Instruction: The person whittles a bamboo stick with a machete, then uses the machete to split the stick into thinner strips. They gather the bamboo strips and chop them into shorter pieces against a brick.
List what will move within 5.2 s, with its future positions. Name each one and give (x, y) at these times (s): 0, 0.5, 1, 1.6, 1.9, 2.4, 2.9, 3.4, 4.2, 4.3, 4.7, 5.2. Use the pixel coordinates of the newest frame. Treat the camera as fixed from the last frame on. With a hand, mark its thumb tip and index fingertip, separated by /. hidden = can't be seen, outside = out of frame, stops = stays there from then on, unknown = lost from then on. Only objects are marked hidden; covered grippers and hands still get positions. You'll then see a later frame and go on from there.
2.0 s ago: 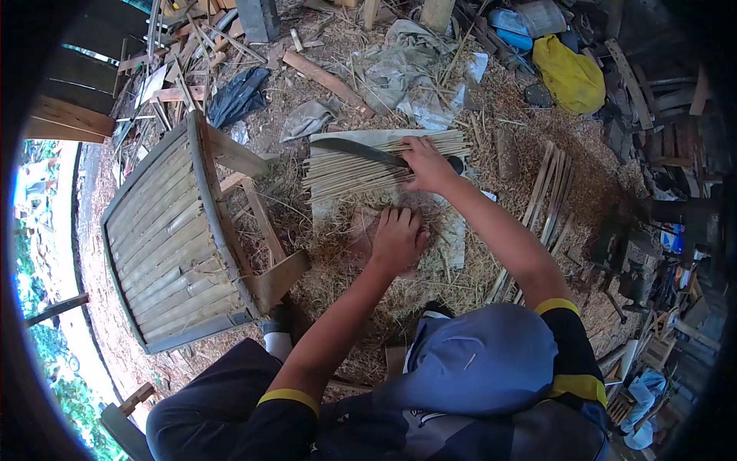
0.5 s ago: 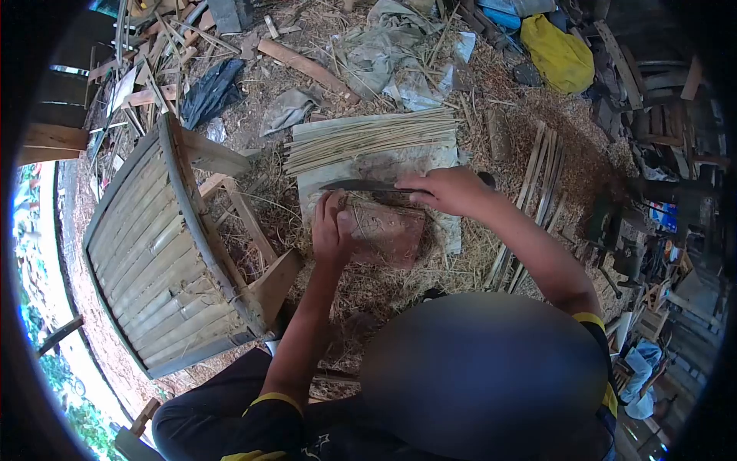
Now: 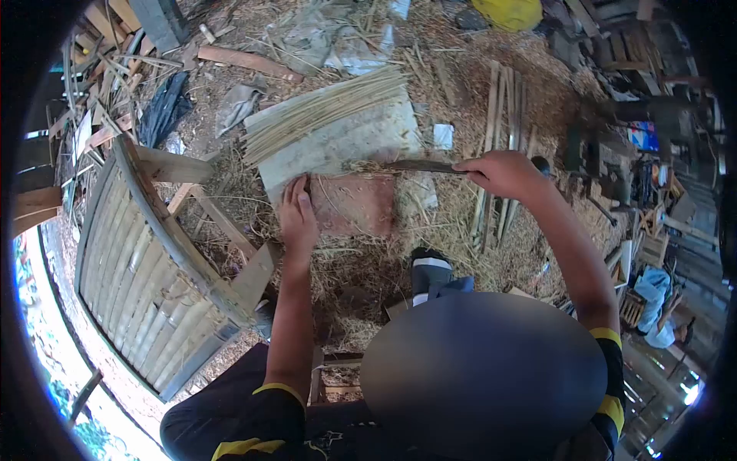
machete with black handle: (451, 168) (489, 247) (477, 249) (496, 233) (514, 247) (500, 201) (490, 198) (509, 213) (518, 195) (521, 198) stops
left hand: (303, 192)/(302, 178) (318, 254)/(306, 243) (352, 289)/(347, 281) (387, 270)/(376, 252) (378, 244)/(361, 228) (440, 264)/(432, 254) (475, 235)/(471, 227) (485, 229)/(482, 212) (495, 238)/(489, 230) (491, 235)/(485, 228) stops
right hand: (473, 179)/(461, 170) (503, 260)/(493, 246) (485, 255)/(479, 244) (507, 249)/(502, 238) (525, 265)/(522, 252) (490, 229)/(494, 230) (477, 231)/(486, 233) (499, 233)/(498, 235) (505, 215)/(510, 217) (507, 218)/(510, 220) (507, 220)/(506, 222) (511, 216)/(514, 219)

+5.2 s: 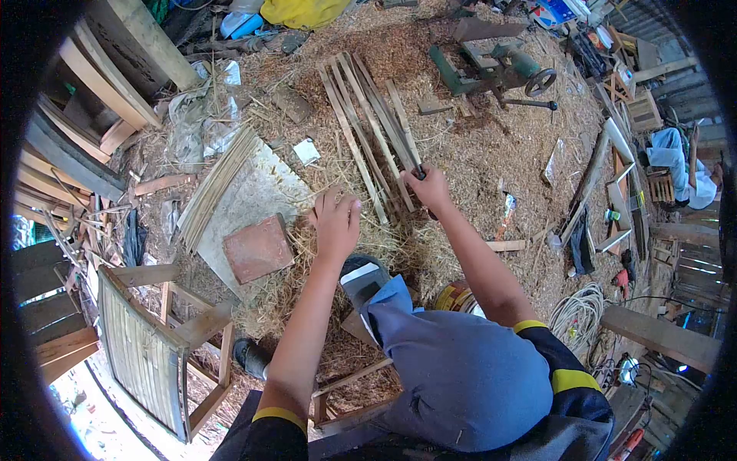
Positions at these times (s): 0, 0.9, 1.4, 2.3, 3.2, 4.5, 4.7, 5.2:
machete with black handle: (408, 156) (426, 152) (433, 151) (388, 167) (408, 161) (388, 154) (374, 158) (385, 152)
long bamboo stick: hidden hidden hidden (375, 137) (380, 139) (312, 117) (276, 114) (224, 171)
short flat bamboo slat: (404, 124) (404, 126) (398, 139) (394, 149) stops
left hand: (357, 205)/(354, 200) (377, 205)/(373, 198) (366, 206)/(363, 200) (374, 223)/(375, 207) (379, 216)/(374, 206) (314, 176)/(316, 163) (324, 176)/(329, 165) (225, 188)/(230, 172)
right hand: (403, 177)/(416, 178) (421, 172)/(429, 173) (426, 175)/(433, 177) (388, 195)/(400, 191) (401, 185)/(408, 187) (382, 215)/(390, 211) (375, 225)/(384, 219) (387, 202)/(392, 201)

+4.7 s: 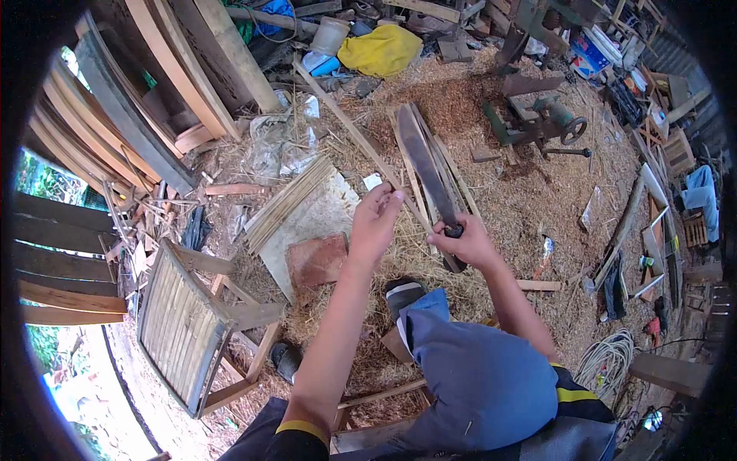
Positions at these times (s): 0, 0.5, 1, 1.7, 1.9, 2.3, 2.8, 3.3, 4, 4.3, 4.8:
machete with black handle: (434, 187) (443, 183) (464, 170) (533, 161) (571, 141) hidden hidden hidden (73, 303) (96, 266) (117, 257)
long bamboo stick: (362, 143) (313, 179) (273, 206) (157, 191) (160, 184) (212, 153) (203, 214) (186, 294) (232, 257) (241, 263) (246, 272)
left hand: (397, 193)/(401, 187) (319, 188)/(324, 178) (249, 214)/(252, 198) (164, 252)/(166, 247) (189, 271)/(178, 268) (255, 335)/(231, 325) (238, 339)/(206, 315) (190, 367)/(156, 337) (210, 309)/(210, 296) (227, 292)/(227, 278) (232, 290)/(233, 279)
right hand: (430, 240)/(438, 236) (442, 223)/(446, 224) (446, 218)/(448, 219) (512, 279)/(507, 264) (536, 275)/(528, 258) unknown

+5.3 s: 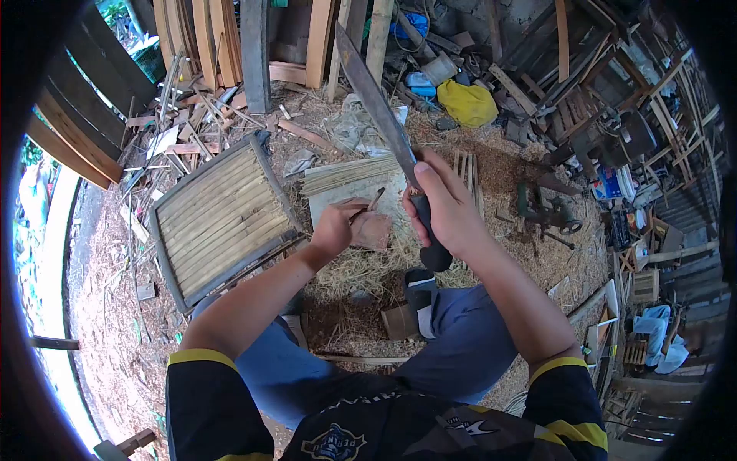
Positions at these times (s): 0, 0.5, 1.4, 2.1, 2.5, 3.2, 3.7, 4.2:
machete with black handle: (397, 144) (380, 174) (375, 191) (370, 211) (387, 205) (389, 203) (399, 192) (400, 201)
long bamboo stick: (370, 207) (374, 210) (374, 225) (369, 242) (381, 238) stops
left hand: (369, 217)/(369, 208) (368, 218)/(371, 209) (368, 233)/(375, 221) (364, 243)/(377, 228) (370, 243)/(383, 230) (376, 242)/(387, 231) stops
right hand: (418, 165)/(399, 163) (402, 193)/(391, 203) (392, 233)/(388, 224) (390, 257)/(394, 237) (404, 256)/(402, 238) (408, 251)/(403, 236) (412, 240)/(409, 227) (419, 243)/(412, 230)

